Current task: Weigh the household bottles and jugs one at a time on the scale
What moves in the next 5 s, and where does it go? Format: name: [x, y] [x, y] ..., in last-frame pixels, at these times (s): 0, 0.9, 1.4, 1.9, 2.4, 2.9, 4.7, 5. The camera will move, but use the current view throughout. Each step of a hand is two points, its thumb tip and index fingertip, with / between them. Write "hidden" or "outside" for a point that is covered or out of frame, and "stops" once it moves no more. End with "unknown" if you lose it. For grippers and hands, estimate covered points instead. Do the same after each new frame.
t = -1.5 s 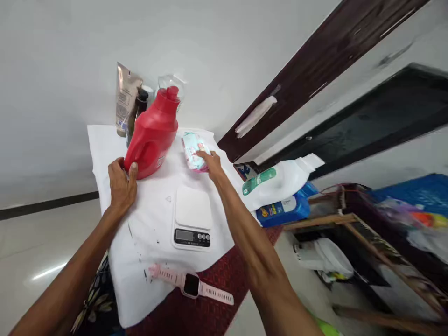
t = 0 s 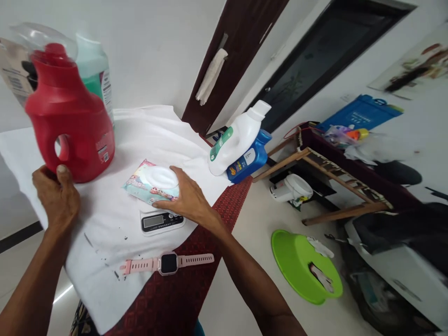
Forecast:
pack of wet wipes: [152, 183] [225, 187] [231, 193] stops
red detergent jug: [70, 121] [70, 121] [70, 121] [77, 130] [114, 128] [175, 157] [208, 130] [210, 130]
left hand: [63, 169]/[55, 173] [60, 168]/[55, 166] [44, 175]/[52, 171] [7, 185]/[35, 174] [17, 178]/[38, 175] [20, 176]/[39, 173] [34, 170]/[45, 175] [36, 170]/[46, 173]
right hand: [152, 203]/[166, 168] [223, 194]/[242, 177] unknown

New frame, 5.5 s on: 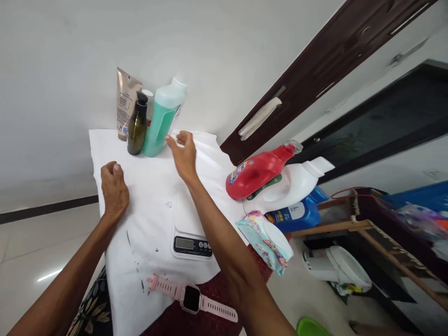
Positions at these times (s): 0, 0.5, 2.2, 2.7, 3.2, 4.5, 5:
green detergent jug: [164, 118] hidden [239, 188] [240, 186] hidden [240, 152] [240, 152]
dark olive pump bottle: [137, 125] [137, 125] [137, 125] [137, 125] [137, 125] [138, 131] [203, 167]

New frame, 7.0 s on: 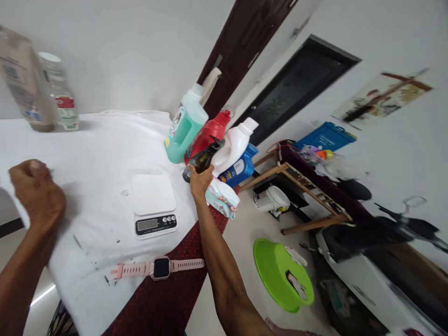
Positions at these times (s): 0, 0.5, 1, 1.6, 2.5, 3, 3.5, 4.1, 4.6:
small clear bottle with white cap: [61, 93] [61, 93] [59, 103] [110, 120] [157, 172] [157, 171] [175, 152] [178, 149] [178, 149]
beige squeeze tube: [25, 79] [25, 79] [25, 79] [25, 79] [25, 79] [25, 79] [25, 79] [25, 79] [19, 89]

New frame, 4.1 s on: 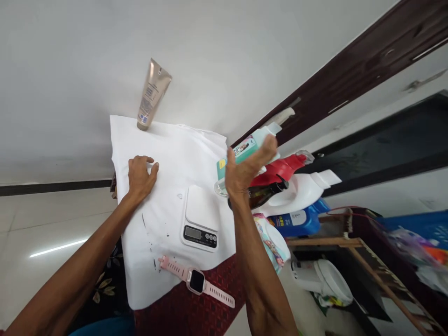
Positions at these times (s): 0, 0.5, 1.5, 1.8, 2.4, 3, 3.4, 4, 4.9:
small clear bottle with white cap: [224, 187] [224, 187] [224, 187] [224, 187] [224, 187] [224, 187] [224, 187] [224, 187] [280, 181]
beige squeeze tube: [153, 94] [151, 97] [242, 179] [245, 184] [238, 181] [267, 203] stops
left hand: [155, 165]/[153, 165] [155, 166]/[155, 165] [155, 165]/[153, 166] [155, 165]/[153, 166] [154, 164]/[153, 164] [156, 164]/[154, 164] [156, 161]/[152, 162] [239, 190]/[233, 175] [251, 192]/[244, 167]
right hand: [229, 147]/[265, 132] [137, 85]/[157, 85] [240, 180]/[243, 184] [236, 195]/[241, 186] [232, 194]/[234, 190] [262, 211]/[263, 214] [270, 226]/[278, 227] [247, 222]/[231, 234] [247, 218]/[234, 230]

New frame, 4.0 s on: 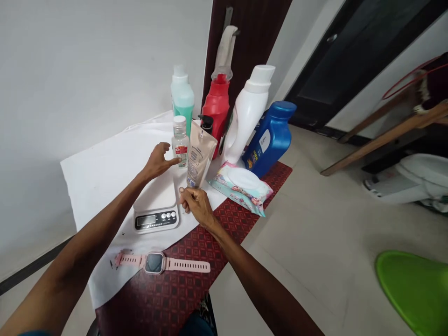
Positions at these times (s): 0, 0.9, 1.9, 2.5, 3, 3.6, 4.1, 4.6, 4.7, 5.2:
green detergent jug: [182, 99] [182, 99] [182, 99] [182, 99] [182, 99] [181, 102] [138, 122] [103, 134] [115, 139] [134, 142]
small clear bottle with white cap: [180, 142] [143, 140] [151, 169] [88, 141] [88, 125] stops
left hand: [180, 160]/[171, 151] [160, 161]/[144, 143] [161, 192]/[154, 170] [101, 152]/[90, 150] [110, 133]/[82, 129] [195, 109]/[188, 120] [135, 112]/[124, 127] [75, 138]/[70, 169] [89, 145]/[84, 174] [125, 155]/[115, 172]
right hand: [178, 189]/[181, 206] [177, 185]/[182, 201] [179, 184]/[181, 201] [177, 183]/[181, 201] [176, 184]/[182, 200] [179, 187]/[188, 201] stops

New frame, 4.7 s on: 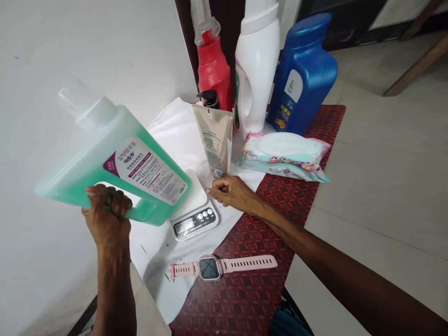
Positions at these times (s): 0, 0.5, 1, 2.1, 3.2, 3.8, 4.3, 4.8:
green detergent jug: [119, 163] [139, 158] [137, 160] [65, 202] [73, 170] stops
beige squeeze tube: [214, 141] [214, 141] [214, 141] [214, 141] [214, 141] [200, 139] [158, 171] [161, 171]
left hand: [89, 182]/[105, 209] [131, 177]/[131, 196] [65, 205]/[93, 206] [53, 207]/[61, 222] [77, 160]/[52, 163] [224, 147]/[194, 139] [183, 179]/[156, 166] [117, 186]/[84, 164]

